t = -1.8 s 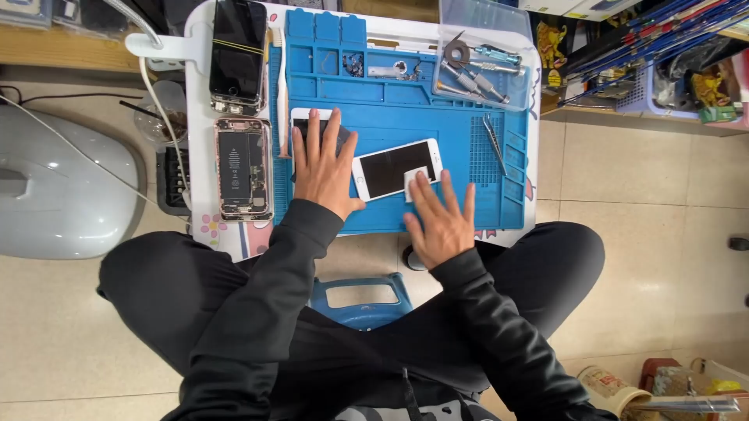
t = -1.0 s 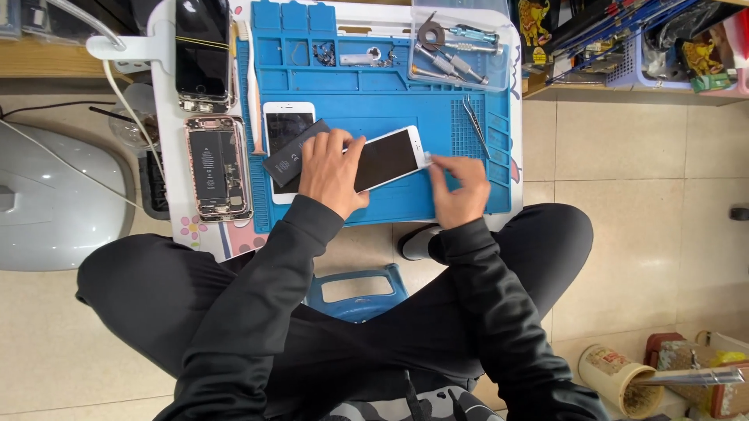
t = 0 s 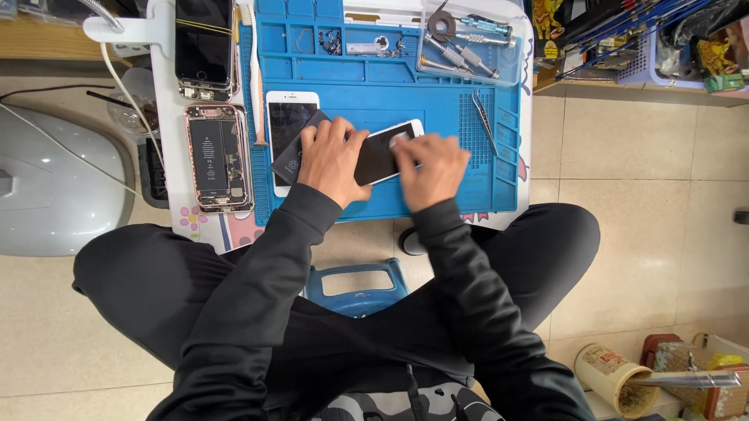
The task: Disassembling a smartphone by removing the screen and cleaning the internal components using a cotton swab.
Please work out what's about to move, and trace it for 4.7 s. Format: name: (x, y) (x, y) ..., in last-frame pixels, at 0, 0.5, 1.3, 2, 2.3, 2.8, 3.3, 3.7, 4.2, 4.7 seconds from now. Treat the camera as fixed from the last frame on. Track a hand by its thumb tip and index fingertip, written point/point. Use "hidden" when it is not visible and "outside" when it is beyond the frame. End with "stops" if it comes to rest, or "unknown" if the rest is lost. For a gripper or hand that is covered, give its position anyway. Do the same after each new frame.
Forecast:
white smartphone: (382, 153) (390, 154) (194, 18) (199, 27) stops
small white cleaning wipe: (399, 141) (524, 71) (500, 62) stops
loose black phone battery: (297, 151) (297, 151) (297, 151) (297, 151) (298, 155) (304, 156) (307, 155) (202, 138) (205, 133) (192, 29)
left hand: (365, 185)/(365, 136) (368, 185)/(375, 134) (237, 68)/(158, 19) (238, 59)/(144, 26) (306, 133)/(234, 71) (328, 170)/(305, 117) (325, 166)/(302, 123) (234, 147)/(183, 111) (234, 140)/(182, 110) (216, 44)/outside
right hand: (397, 143)/(396, 146) (510, 55)/(505, 48) (463, 87)/(455, 80) (425, 111)/(421, 101) (334, 167)/(324, 129) (327, 158)/(324, 124) (328, 158)/(317, 121) (335, 149)/(329, 122) (334, 146)/(329, 127) (334, 150)/(330, 128)

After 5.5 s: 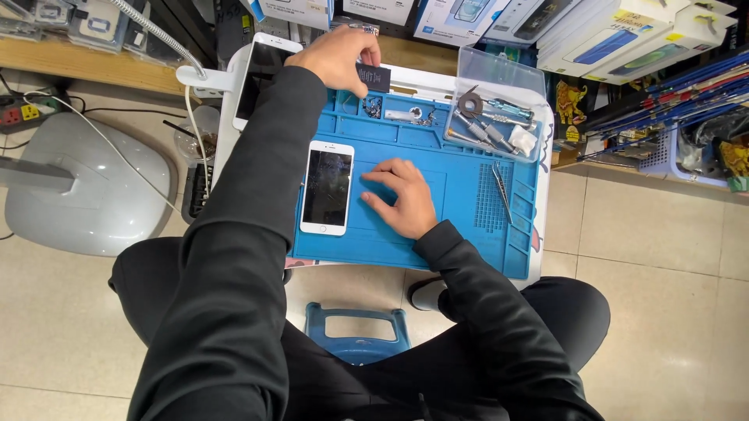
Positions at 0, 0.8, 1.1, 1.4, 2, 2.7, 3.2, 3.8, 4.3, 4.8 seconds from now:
white smartphone with cracked screen: (328, 188) (328, 188) (328, 188) (327, 189) (358, 199) (410, 200) stops
left hand: (363, 95)/(375, 66) (324, 246)/(341, 205) (308, 245)/(351, 200) (312, 220)/(358, 214) (342, 222)/(373, 201) (410, 229)/(423, 180) (370, 216)/(380, 169) (373, 217)/(391, 172) (374, 217)/(391, 171) (378, 219)/(386, 177)
right hand: (362, 194)/(363, 177) (380, 190)/(375, 178) (378, 240)/(379, 233) (379, 245)/(381, 236) (400, 238)/(401, 224) (446, 228)/(452, 184) (435, 227)/(439, 186) (438, 225)/(441, 184) stops

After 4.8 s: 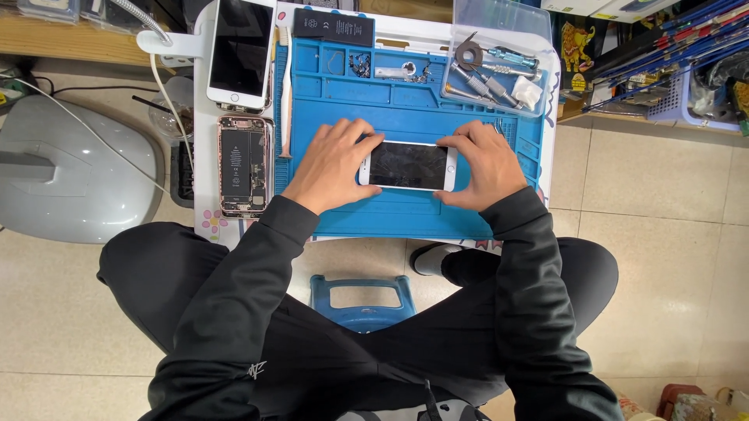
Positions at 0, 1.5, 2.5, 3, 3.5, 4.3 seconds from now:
small white cleaning wipe: (527, 92) (527, 92) (527, 92) (525, 89) (543, 79) (374, 154)
left hand: (375, 189)/(381, 143) (374, 191)/(375, 141) (377, 190)/(376, 146) (383, 188)/(384, 146) (373, 190)/(368, 142) (366, 185)/(365, 147)
right hand: (438, 187)/(440, 146) (435, 188)/(439, 145) (435, 191)/(437, 146) (519, 88)/(526, 89) (545, 76)/(539, 78) (363, 191)/(362, 160)

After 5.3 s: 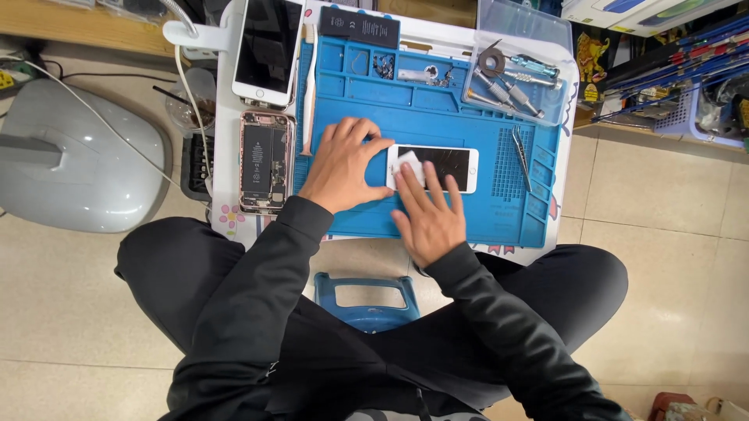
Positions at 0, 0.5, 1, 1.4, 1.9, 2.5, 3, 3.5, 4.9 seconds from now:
small white cleaning wipe: (410, 167) (424, 151) (407, 176) (416, 166) (427, 177) (448, 153) (404, 158) (425, 174) (403, 157)
right hand: (392, 211)/(396, 175) (401, 185)/(410, 150) (387, 214)/(394, 181) (390, 202)/(404, 169) (403, 214)/(418, 178) (416, 177)/(437, 145) (378, 190)/(392, 156) (399, 208)/(415, 174) (369, 196)/(390, 160)

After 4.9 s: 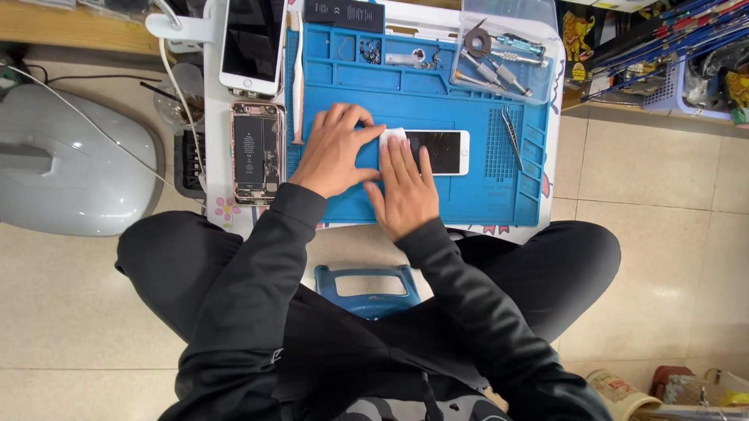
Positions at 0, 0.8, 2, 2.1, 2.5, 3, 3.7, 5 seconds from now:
small white cleaning wipe: (393, 140) (390, 151) (405, 154) (416, 151) (421, 136) (446, 150) (472, 163) (539, 79)
left hand: (376, 170)/(380, 132) (371, 168)/(379, 132) (374, 171)/(381, 132) (376, 171)/(382, 131) (376, 171)/(382, 133) (376, 171)/(381, 133) (406, 185)/(409, 128) (432, 181)/(452, 130)
right hand: (362, 183)/(381, 145) (361, 194)/(380, 159) (375, 191)/(391, 159) (398, 183)/(409, 151) (398, 167)/(410, 135) (421, 181)/(437, 151) (443, 188)/(460, 166) (452, 188)/(463, 136)

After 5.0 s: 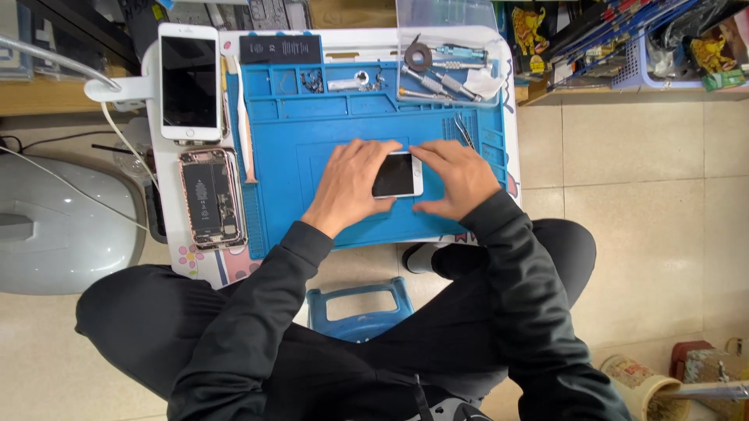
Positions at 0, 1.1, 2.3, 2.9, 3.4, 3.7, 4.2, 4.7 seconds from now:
white smartphone with cracked screen: (382, 175) (370, 176) (361, 179) (353, 187) (353, 193) (349, 185) (355, 190) (355, 195)
left hand: (389, 200)/(398, 148) (362, 209)/(364, 150) (331, 200)/(350, 151) (307, 198)/(353, 159) (326, 207)/(355, 150) (378, 260)/(384, 216) (360, 206)/(361, 196) (339, 197)/(337, 195)
right hand: (411, 204)/(412, 151) (393, 210)/(400, 132) (376, 199)/(388, 169) (357, 217)/(378, 143) (341, 225)/(382, 149) (338, 209)/(379, 150) (354, 234)/(373, 175) (387, 245)/(386, 201)

